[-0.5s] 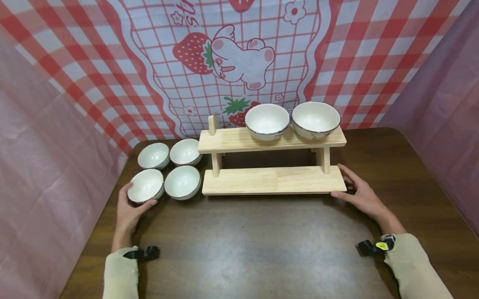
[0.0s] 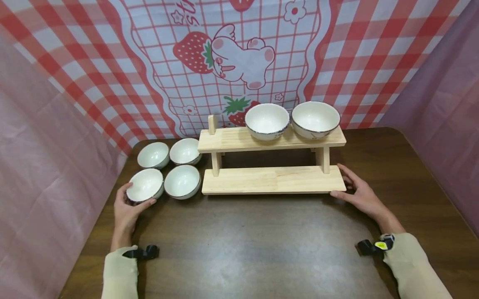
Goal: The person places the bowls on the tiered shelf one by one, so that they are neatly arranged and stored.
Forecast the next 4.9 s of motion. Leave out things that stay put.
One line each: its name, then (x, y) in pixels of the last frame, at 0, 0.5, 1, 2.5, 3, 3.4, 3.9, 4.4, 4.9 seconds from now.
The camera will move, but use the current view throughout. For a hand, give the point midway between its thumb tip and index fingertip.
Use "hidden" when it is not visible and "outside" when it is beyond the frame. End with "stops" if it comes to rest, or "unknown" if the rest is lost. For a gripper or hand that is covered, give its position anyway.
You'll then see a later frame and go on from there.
white bowl with dark patterned rim: (145, 186) (144, 186) (139, 185) (145, 167) (155, 158) (168, 150) (186, 143) (201, 138) (211, 135)
left hand: (150, 191) (148, 192) (143, 191) (147, 173) (158, 163) (170, 156) (187, 149) (201, 143) (212, 140)

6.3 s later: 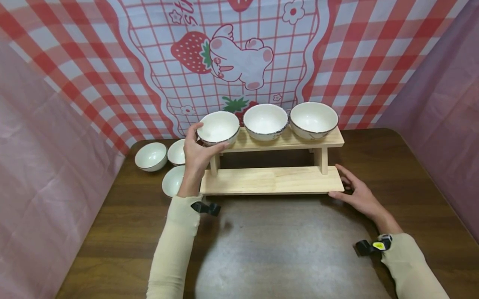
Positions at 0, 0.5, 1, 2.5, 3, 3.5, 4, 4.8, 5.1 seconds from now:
left hand: (220, 134) (221, 131) (219, 129) (165, 157) (164, 166) (171, 172) (176, 175) (179, 183) (180, 185)

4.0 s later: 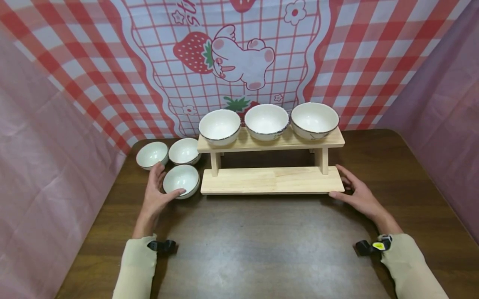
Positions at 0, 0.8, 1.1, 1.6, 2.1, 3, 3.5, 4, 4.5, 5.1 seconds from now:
pale bowl with brown rim: (181, 182) (181, 182) (181, 182) (182, 181) (181, 182) (181, 179) (184, 176) (193, 175) (213, 174) (238, 173)
left hand: (177, 175) (180, 182) (181, 185) (182, 187) (181, 188) (180, 185) (183, 183) (192, 182) (211, 180) (235, 180)

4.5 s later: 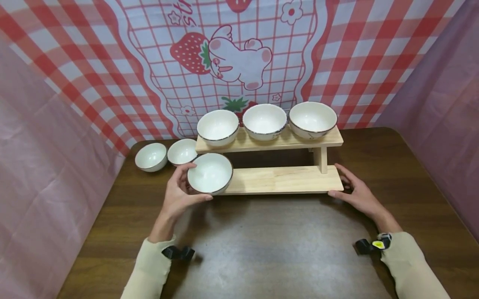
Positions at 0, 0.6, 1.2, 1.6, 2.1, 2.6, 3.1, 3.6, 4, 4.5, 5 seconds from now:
pale bowl with brown rim: (210, 174) (236, 173) (262, 171) (277, 171) (300, 171) (313, 171) (319, 171) stops
left hand: (209, 181) (233, 180) (257, 177) (273, 177) (296, 176) (310, 176) (316, 176) (316, 175) (317, 174) (317, 174) (306, 177)

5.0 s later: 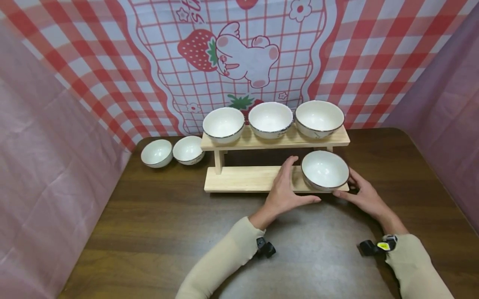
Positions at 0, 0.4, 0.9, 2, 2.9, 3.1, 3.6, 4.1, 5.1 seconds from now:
left hand: (312, 176) (294, 177) (261, 176) (186, 170) (159, 162) (158, 160) (162, 160) stops

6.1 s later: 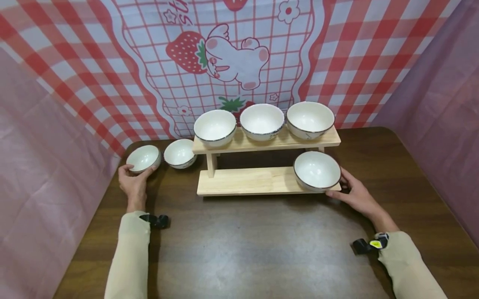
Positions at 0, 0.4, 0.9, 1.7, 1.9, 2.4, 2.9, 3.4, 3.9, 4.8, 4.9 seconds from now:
pale green bowl with brown rim: (143, 159) (141, 159) (140, 160) (154, 163) (158, 165) (174, 168) (197, 173) (222, 173) (244, 172) (266, 174) (266, 174)
left hand: (151, 166) (148, 167) (145, 170) (155, 176) (159, 177) (174, 182) (195, 184) (218, 185) (241, 182) (263, 184) (263, 184)

